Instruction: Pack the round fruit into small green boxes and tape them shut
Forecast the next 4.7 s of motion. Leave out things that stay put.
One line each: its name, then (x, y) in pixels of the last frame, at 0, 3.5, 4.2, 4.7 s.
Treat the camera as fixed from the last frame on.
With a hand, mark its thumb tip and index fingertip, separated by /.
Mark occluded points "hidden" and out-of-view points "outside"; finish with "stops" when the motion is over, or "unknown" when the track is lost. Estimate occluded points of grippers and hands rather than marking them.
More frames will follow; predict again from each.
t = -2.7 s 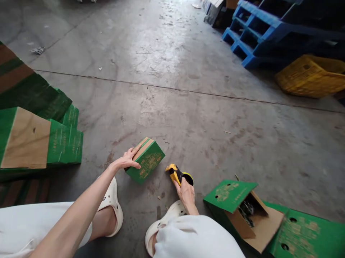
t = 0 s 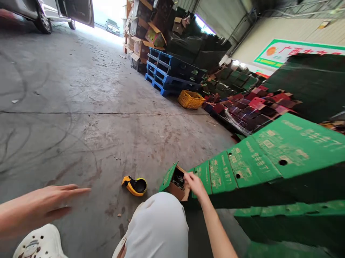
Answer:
small green cardboard box of fruit: (177, 183) (107, 193) (107, 193) (102, 191)
right hand: (182, 171)/(181, 175) (108, 199)/(107, 191) (110, 202)/(103, 206) (109, 188)/(108, 190)

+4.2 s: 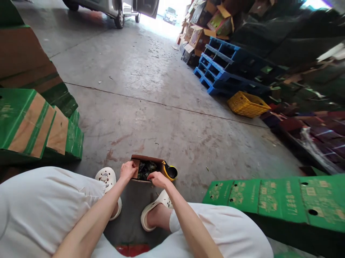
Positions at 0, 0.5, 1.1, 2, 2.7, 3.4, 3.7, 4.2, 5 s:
left hand: (136, 167)/(134, 167) (152, 172)/(152, 173) (143, 170)/(144, 171) (135, 168)/(131, 159) (134, 150)/(134, 156) (133, 164)/(132, 157) (133, 167)/(130, 160) (154, 183)/(148, 166) (148, 168)/(145, 157)
right hand: (154, 177)/(147, 177) (154, 167)/(152, 168) (151, 177)/(151, 170) (153, 173)/(150, 162) (161, 169)/(157, 171) (159, 160)/(157, 165) (156, 165)/(160, 165) (156, 165)/(159, 165) (153, 164)/(153, 158)

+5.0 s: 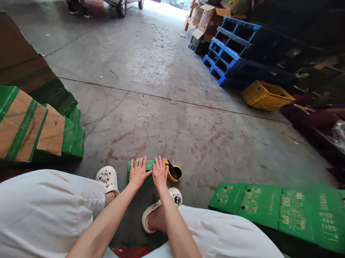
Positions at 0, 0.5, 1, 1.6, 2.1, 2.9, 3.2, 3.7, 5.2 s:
yellow tape dispenser: (174, 171) (174, 171) (174, 171) (171, 167) (164, 149) (143, 165) stops
left hand: (149, 169)/(146, 157) (145, 185)/(147, 161) (144, 184)/(148, 163) (144, 181)/(151, 161) (142, 179)/(152, 159) (134, 156)/(136, 158) (137, 157)/(138, 160) (135, 155)/(133, 158) (124, 162)/(125, 162)
right hand: (154, 164)/(155, 158) (157, 163)/(155, 160) (159, 160)/(158, 161) (166, 171)/(170, 171) (165, 146)/(165, 153) (145, 164)/(151, 167) (144, 164)/(149, 166) (141, 162)/(149, 165) (143, 163)/(153, 166)

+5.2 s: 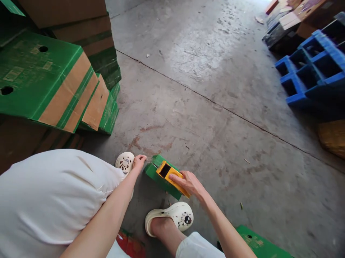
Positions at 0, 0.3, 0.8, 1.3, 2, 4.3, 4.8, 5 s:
yellow tape dispenser: (172, 178) (173, 178) (174, 179) (175, 178) (167, 170) (170, 180) (151, 168) (153, 184)
left hand: (145, 157)/(146, 158) (149, 159)/(150, 160) (149, 164)/(153, 149) (150, 180)/(163, 157) (152, 178)/(160, 159) (156, 180)/(164, 159) unknown
right hand: (169, 175)/(179, 183) (169, 174)/(178, 183) (170, 173)/(180, 181) (171, 173)/(177, 181) (160, 164)/(166, 176) (161, 171)/(169, 183) (141, 161)/(151, 173) (156, 170)/(161, 177)

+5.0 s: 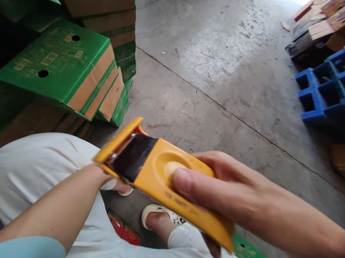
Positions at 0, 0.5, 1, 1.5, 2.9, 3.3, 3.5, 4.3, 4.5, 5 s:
yellow tape dispenser: (164, 179) (190, 195) (177, 176) (178, 175) (182, 176) (183, 175) (179, 176) (174, 174) (178, 175) (177, 177)
right hand: (171, 166)/(171, 174) (188, 187)/(187, 195) (179, 176)/(174, 177) (179, 171)/(175, 177) (185, 174)/(180, 178) (184, 173)/(181, 179) (181, 175)/(176, 178) (176, 174)/(173, 175) (178, 175)/(175, 176) (179, 178)/(176, 179)

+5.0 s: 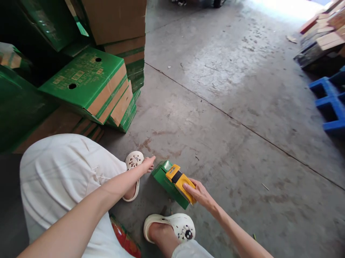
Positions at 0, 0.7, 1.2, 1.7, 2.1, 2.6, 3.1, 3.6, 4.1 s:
yellow tape dispenser: (181, 183) (183, 183) (182, 182) (184, 184) (187, 187) (188, 188) (189, 188) (188, 179) (167, 170)
left hand: (157, 158)/(155, 163) (156, 161)/(165, 158) (158, 158)/(158, 160) (145, 145)/(149, 144) (148, 149)/(147, 149) (145, 155)/(145, 155) (153, 160)/(152, 157) (152, 158)/(154, 159) unknown
right hand: (183, 184)/(181, 186) (184, 184)/(182, 187) (184, 182)/(182, 186) (186, 185)/(184, 188) (189, 188)/(187, 191) (190, 190)/(187, 193) (190, 187)/(187, 193) (188, 171)/(184, 183) (164, 165)/(168, 176)

